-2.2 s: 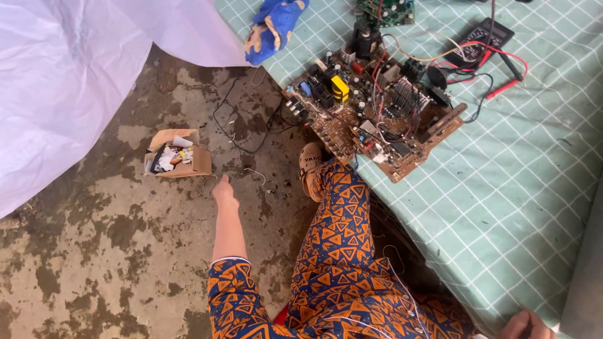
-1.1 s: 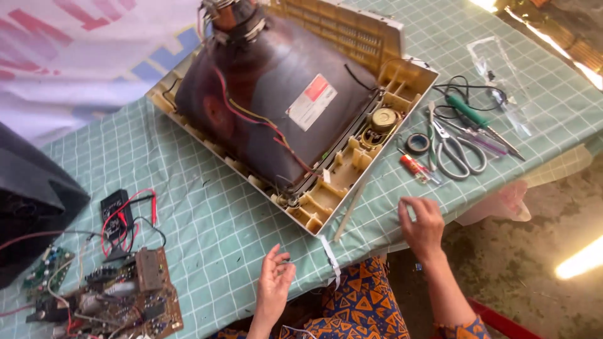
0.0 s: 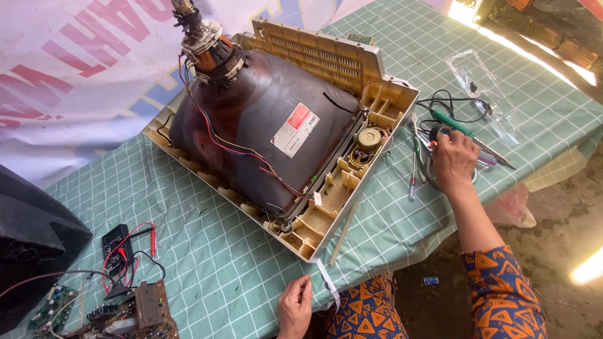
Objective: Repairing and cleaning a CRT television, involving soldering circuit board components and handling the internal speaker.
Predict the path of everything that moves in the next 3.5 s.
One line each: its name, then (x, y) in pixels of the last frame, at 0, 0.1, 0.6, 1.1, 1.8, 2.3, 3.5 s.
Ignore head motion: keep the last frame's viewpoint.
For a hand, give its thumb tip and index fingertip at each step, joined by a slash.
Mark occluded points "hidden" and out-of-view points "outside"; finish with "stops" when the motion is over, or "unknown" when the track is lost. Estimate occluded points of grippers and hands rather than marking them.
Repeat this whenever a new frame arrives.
translucent hot glue stick: (344, 232) (344, 232) (344, 232) (353, 226) (384, 204) (445, 170) (455, 142)
left hand: (309, 285)/(309, 277) (309, 285)/(309, 277) (299, 281)/(302, 272) (294, 287)/(302, 280) (293, 285)/(299, 277) (295, 284)/(299, 277) (328, 306)/(339, 298)
right hand: (436, 145)/(443, 141) (443, 141)/(444, 141) (375, 197)/(375, 201) (353, 223)/(358, 214) (393, 225)/(397, 205) (451, 204)/(455, 185) (421, 159)/(422, 148)

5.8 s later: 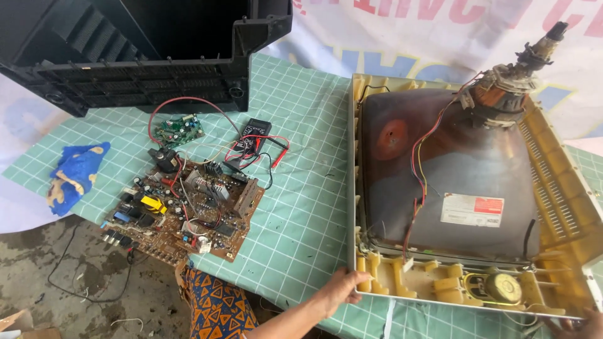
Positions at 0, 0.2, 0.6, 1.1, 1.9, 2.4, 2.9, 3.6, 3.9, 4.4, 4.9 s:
CRT television in beige front casing: (462, 188) (450, 190) (434, 186) (427, 188) (424, 189) (432, 193) (431, 193) (421, 196) (423, 193) (420, 192) (414, 191)
left hand: (370, 278)/(369, 279) (345, 266)/(349, 272) (313, 237)/(312, 236) (297, 208)/(295, 209) (302, 199)/(298, 190) (304, 226)/(303, 233) (302, 214)/(297, 205) (294, 180)/(289, 180) (295, 179)/(286, 169) (296, 178)/(288, 172) (295, 165)/(290, 155)

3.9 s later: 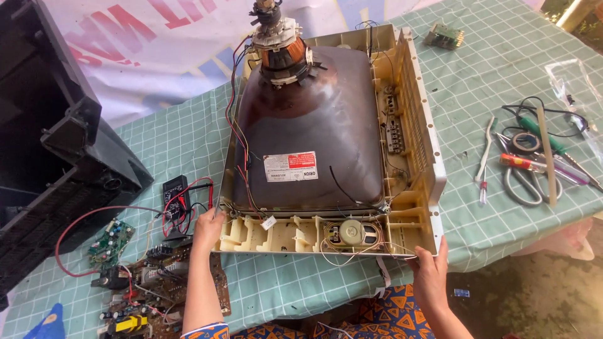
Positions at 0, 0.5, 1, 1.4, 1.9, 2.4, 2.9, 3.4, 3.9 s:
left hand: (223, 211)/(214, 207) (223, 211)/(216, 209) (216, 199)/(209, 193) (216, 199)/(215, 198) (221, 213)/(223, 218) (233, 228)/(237, 233) (225, 215)/(224, 212) (217, 198)/(216, 199) (215, 256)/(190, 251)
right hand: (420, 249)/(442, 237) (419, 251)/(440, 236) (399, 263)/(423, 253) (399, 260)/(423, 252) (418, 245)/(441, 236) (449, 230)/(456, 216) (428, 250)/(442, 239) (402, 259)/(421, 245) (462, 201)/(461, 187)

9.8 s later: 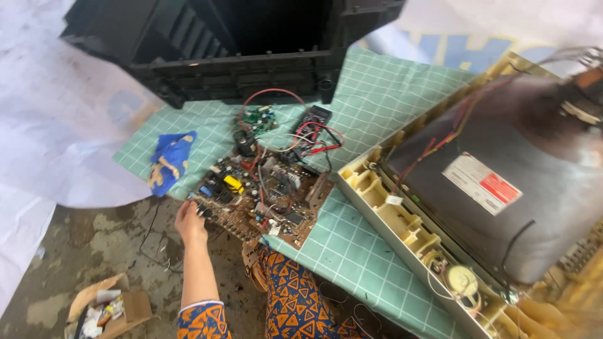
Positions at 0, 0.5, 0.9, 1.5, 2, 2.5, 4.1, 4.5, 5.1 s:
CRT television in beige front casing: (504, 179) (518, 190) (533, 201) (532, 199) (537, 203) (534, 200) (566, 199) (538, 198) (550, 194)
left hand: (193, 202)/(189, 203) (291, 227)/(283, 210) (422, 256)/(378, 222) (389, 211)/(362, 176) (390, 209)/(364, 180) (394, 218)/(368, 185) (452, 307)/(448, 280) (464, 331)/(444, 303) (423, 297)/(401, 274)

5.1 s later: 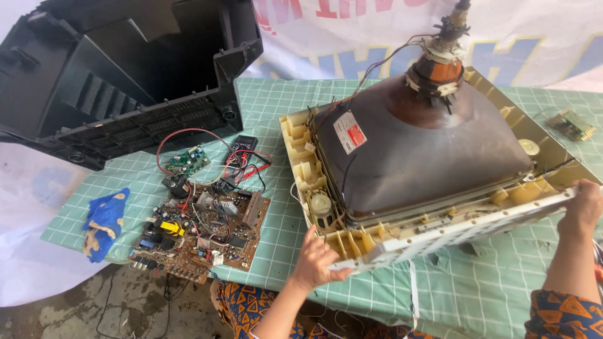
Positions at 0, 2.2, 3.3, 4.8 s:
CRT television in beige front casing: (429, 160) (424, 160) (419, 160) (414, 164)
left hand: (348, 272)/(335, 260) (297, 226)/(295, 240) (324, 228)/(318, 213) (310, 223)/(301, 224)
right hand: (581, 183)/(576, 178) (600, 224)/(541, 221) (558, 230)/(523, 236) (546, 258)/(515, 259)

